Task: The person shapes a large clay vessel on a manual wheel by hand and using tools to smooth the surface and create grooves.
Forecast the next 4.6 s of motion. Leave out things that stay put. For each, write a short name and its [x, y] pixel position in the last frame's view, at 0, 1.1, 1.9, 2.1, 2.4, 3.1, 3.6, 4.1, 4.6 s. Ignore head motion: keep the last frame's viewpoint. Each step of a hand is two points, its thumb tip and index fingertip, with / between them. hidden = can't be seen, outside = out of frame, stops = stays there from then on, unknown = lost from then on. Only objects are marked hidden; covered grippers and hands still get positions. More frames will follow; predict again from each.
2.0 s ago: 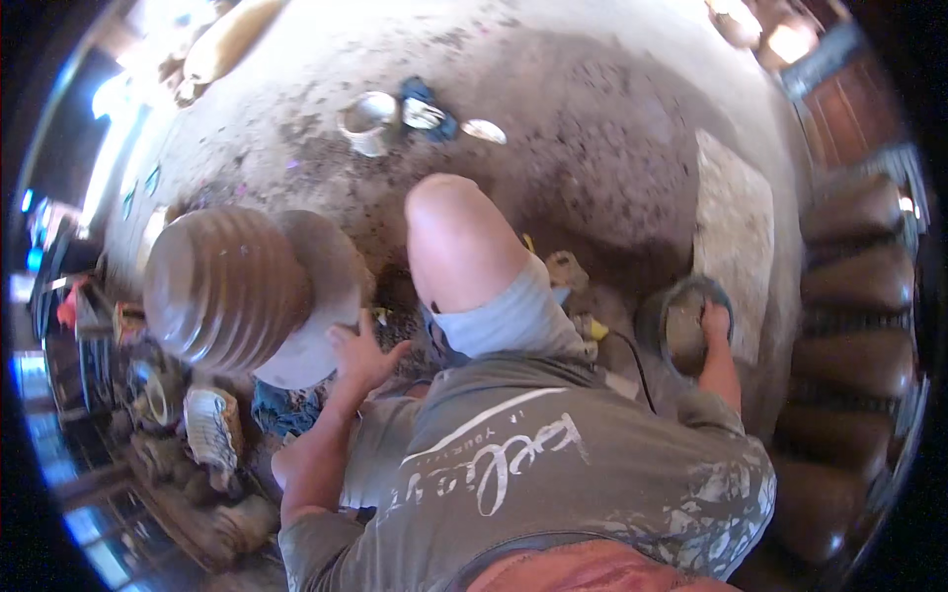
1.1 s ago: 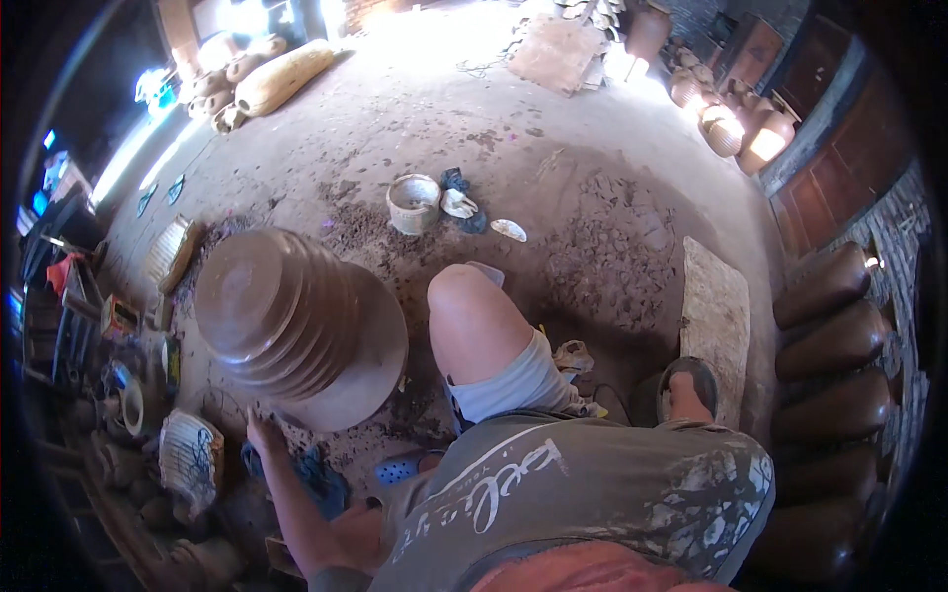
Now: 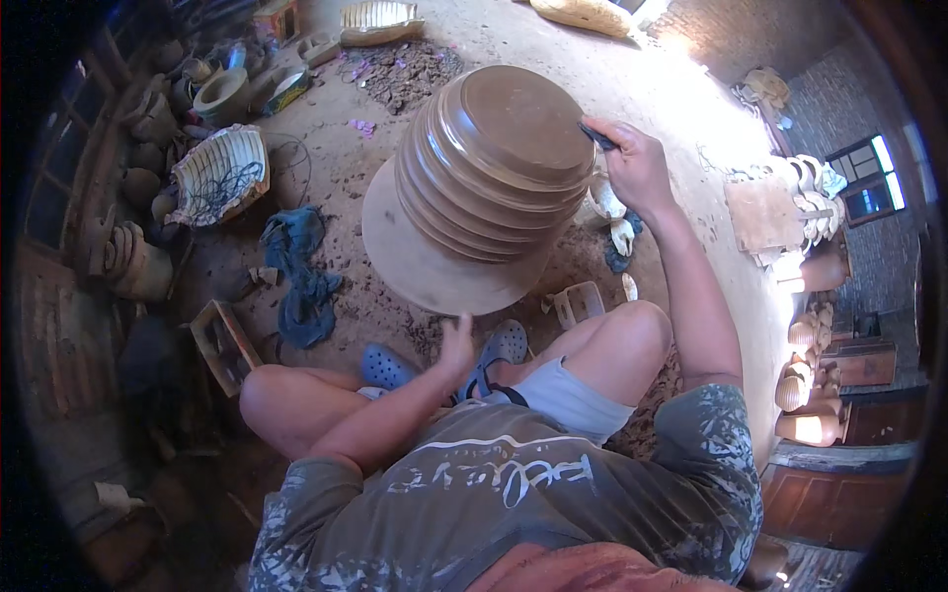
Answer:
small dark smoothing tool: [598, 136] [601, 139] [603, 146] [609, 129] [594, 141] [592, 139] [590, 151] [609, 155] [611, 170]
left hand: [443, 304]/[441, 311] [385, 268]/[408, 262] [417, 291]/[430, 292] [395, 279]/[400, 277] [379, 270]/[397, 267] [441, 309]/[456, 320] [424, 299]/[434, 301] [381, 270]/[400, 266] [382, 265]/[393, 264]
right hand: [608, 138]/[585, 120] [613, 143]/[589, 123] [619, 152]/[597, 129] [615, 132]/[597, 113] [607, 146]/[584, 126] [609, 143]/[584, 124] [612, 162]/[584, 137] [606, 156]/[597, 136] [606, 169]/[599, 150]

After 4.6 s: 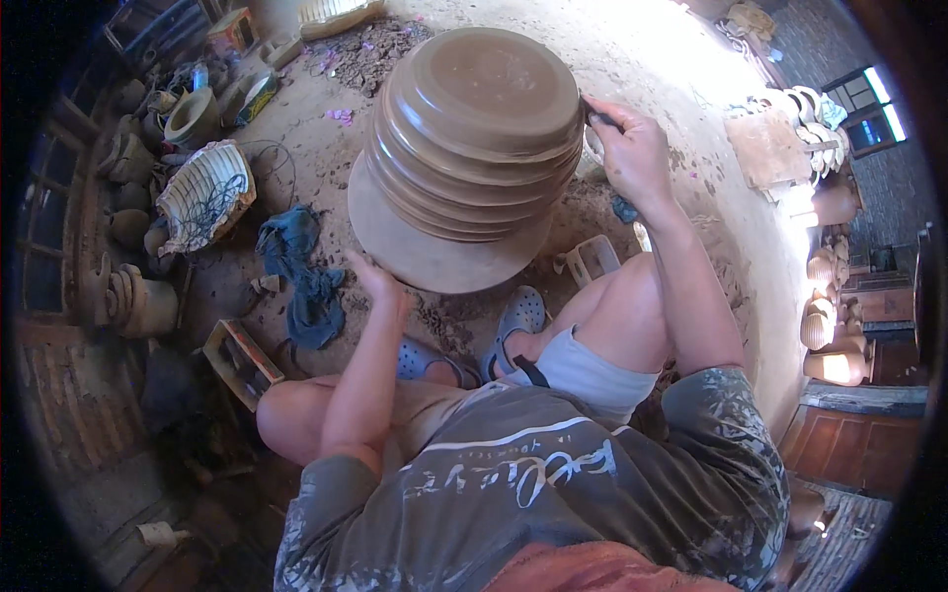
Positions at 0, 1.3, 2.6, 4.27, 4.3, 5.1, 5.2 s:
large ribbed clay vessel: [474, 133] [469, 132] [463, 132] [458, 142] [459, 141] [446, 145] [448, 146]
small dark smoothing tool: [601, 117] [595, 118] [593, 128] [595, 134] [596, 134] [587, 149] [589, 150]
left hand: [380, 255]/[393, 251] [376, 250]/[398, 242] [371, 247]/[394, 240] [412, 271]/[426, 271] [390, 261]/[406, 257] [450, 294]/[460, 301] [391, 270]/[410, 268]
right hand: [596, 117]/[585, 97] [600, 124]/[588, 104] [593, 130]/[585, 109] [599, 137]/[591, 117] [597, 138]/[590, 118] [588, 151]/[580, 132] [589, 152]/[582, 133]

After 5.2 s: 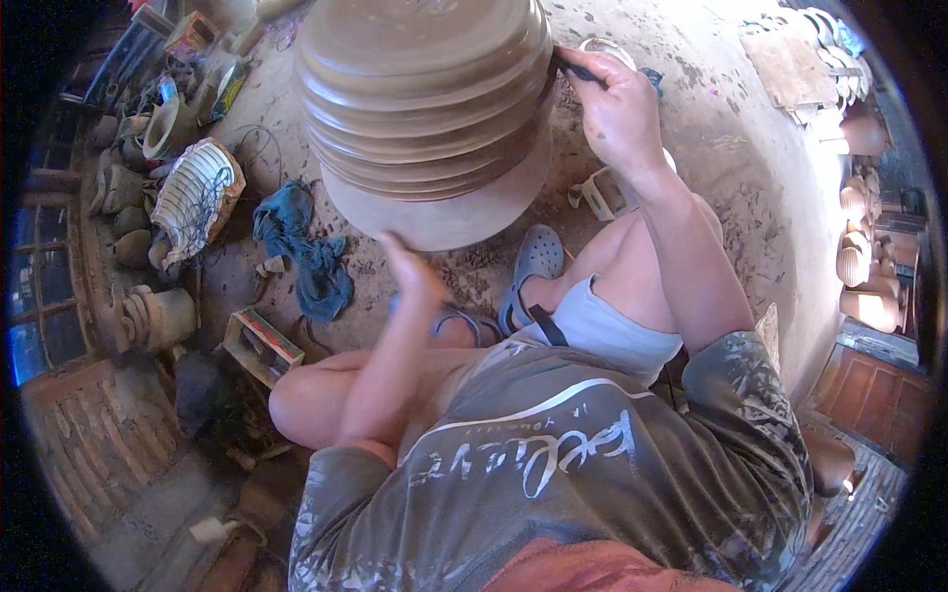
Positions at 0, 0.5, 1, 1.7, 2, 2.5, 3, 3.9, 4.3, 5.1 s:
left hand: [384, 232]/[407, 224] [351, 221]/[373, 212] [365, 222]/[385, 211] [449, 243]/[463, 246] [393, 232]/[396, 225] [427, 237]/[439, 236] [436, 241]/[447, 241] [421, 242]/[438, 234] [393, 228]/[408, 224] [351, 217]/[374, 209]
right hand: [575, 72]/[563, 50] [565, 68]/[557, 46] [562, 80]/[551, 56] [571, 74]/[562, 53] [556, 77]/[544, 54] [573, 87]/[563, 63] [566, 80]/[554, 58] [575, 79]/[565, 59] [563, 82]/[552, 62] [567, 79]/[557, 57]

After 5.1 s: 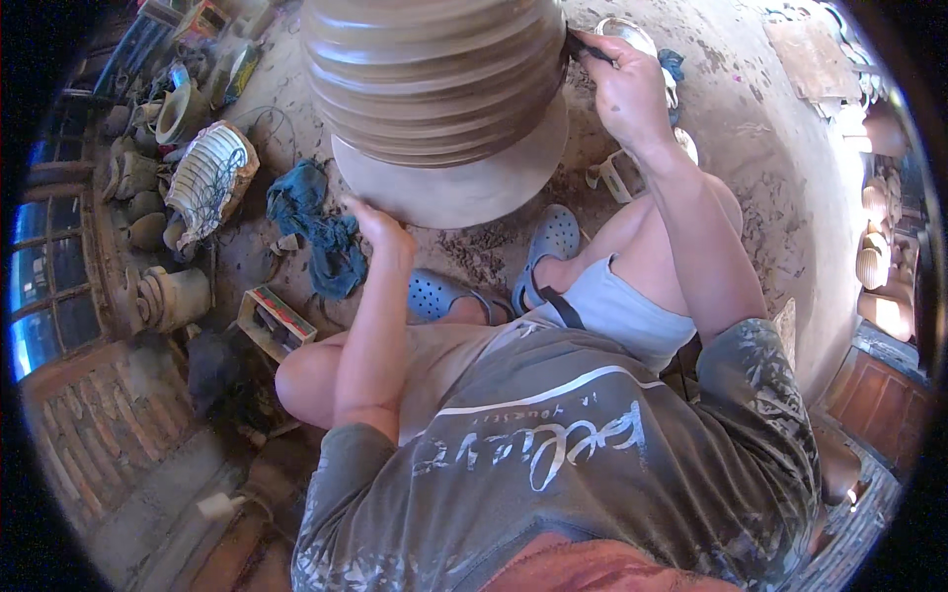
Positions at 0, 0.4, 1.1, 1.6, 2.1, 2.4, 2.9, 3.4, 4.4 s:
large ribbed clay vessel: [434, 65] [428, 66] [430, 67] [426, 78] [454, 73] [441, 66] [421, 62] [419, 61] [415, 69]
small dark smoothing tool: [587, 49] [584, 54] [583, 66] [572, 67] [592, 62] [583, 64] [572, 65] [570, 72] [573, 83]
left hand: [366, 192]/[390, 186] [383, 200]/[409, 193] [456, 221]/[470, 223] [457, 218]/[474, 221] [459, 216]/[482, 215] [414, 202]/[428, 197] [417, 205]/[429, 202] [394, 205]/[407, 196] [458, 215]/[483, 216]
right hand: [586, 54]/[575, 32] [577, 59]/[566, 37] [584, 73]/[570, 52] [581, 75]/[568, 53] [590, 65]/[578, 47] [579, 66]/[568, 48] [576, 73]/[561, 50] [569, 77]/[561, 57] [577, 91]/[562, 65]

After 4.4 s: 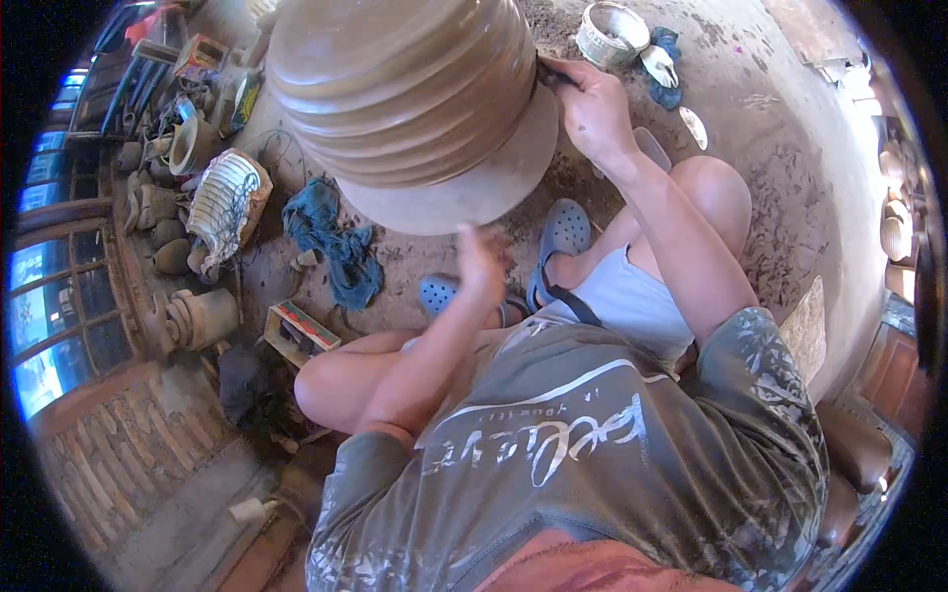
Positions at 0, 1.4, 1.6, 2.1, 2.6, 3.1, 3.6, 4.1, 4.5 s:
large ribbed clay vessel: [403, 80] [409, 80] [405, 81] [408, 77] [402, 72] [394, 70] [405, 76] [431, 53] [421, 53]
round pottery wheel: [452, 198] [456, 189] [455, 184] [460, 183] [451, 187] [445, 186] [455, 177] [475, 159] [458, 142]
left hand: [461, 218]/[489, 217] [409, 211]/[426, 205] [459, 217]/[481, 217] [460, 217]/[480, 218] [473, 216]/[494, 217] [461, 218]/[477, 216] [483, 215]/[509, 217] [388, 195]/[373, 202] [461, 196]/[427, 213]
right hand: [557, 82]/[539, 58] [557, 80]/[544, 58] [554, 76]/[541, 55] [552, 78]/[536, 54] [549, 104]/[536, 75] [542, 94]/[531, 69] [550, 96]/[535, 72] [562, 79]/[552, 59] [562, 75]/[551, 60]

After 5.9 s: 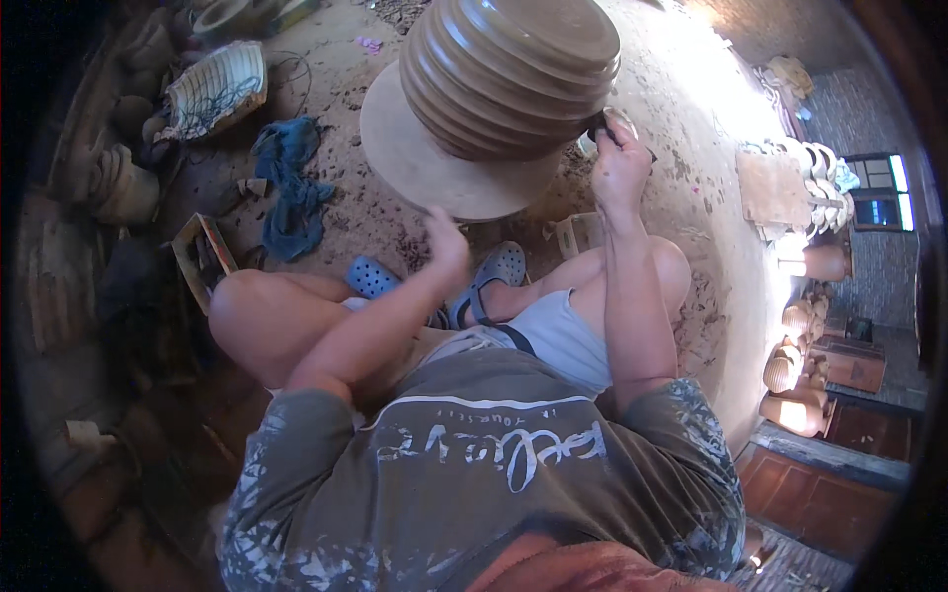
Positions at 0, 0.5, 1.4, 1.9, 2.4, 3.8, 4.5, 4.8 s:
small dark smoothing tool: [600, 126] [608, 123] [706, 260] [662, 329] stops
blue cloth rag: [292, 186] [292, 186] [292, 186] [292, 186] [283, 173] [263, 213] [268, 224] [248, 219]
left hand: [429, 199]/[435, 206] [362, 137]/[352, 148] [405, 200]/[387, 157] [339, 181]/[338, 165] [305, 208]/[296, 186] [197, 190]/[215, 178] [224, 209]/[237, 185] [191, 181]/[220, 161]
right hand: [601, 129]/[602, 114] [598, 126]/[600, 112] [699, 258]/[698, 255] [689, 314]/[689, 316] [709, 229]/[710, 218] [276, 250]/[261, 208] [246, 199]/[254, 190] [254, 242]/[238, 192]

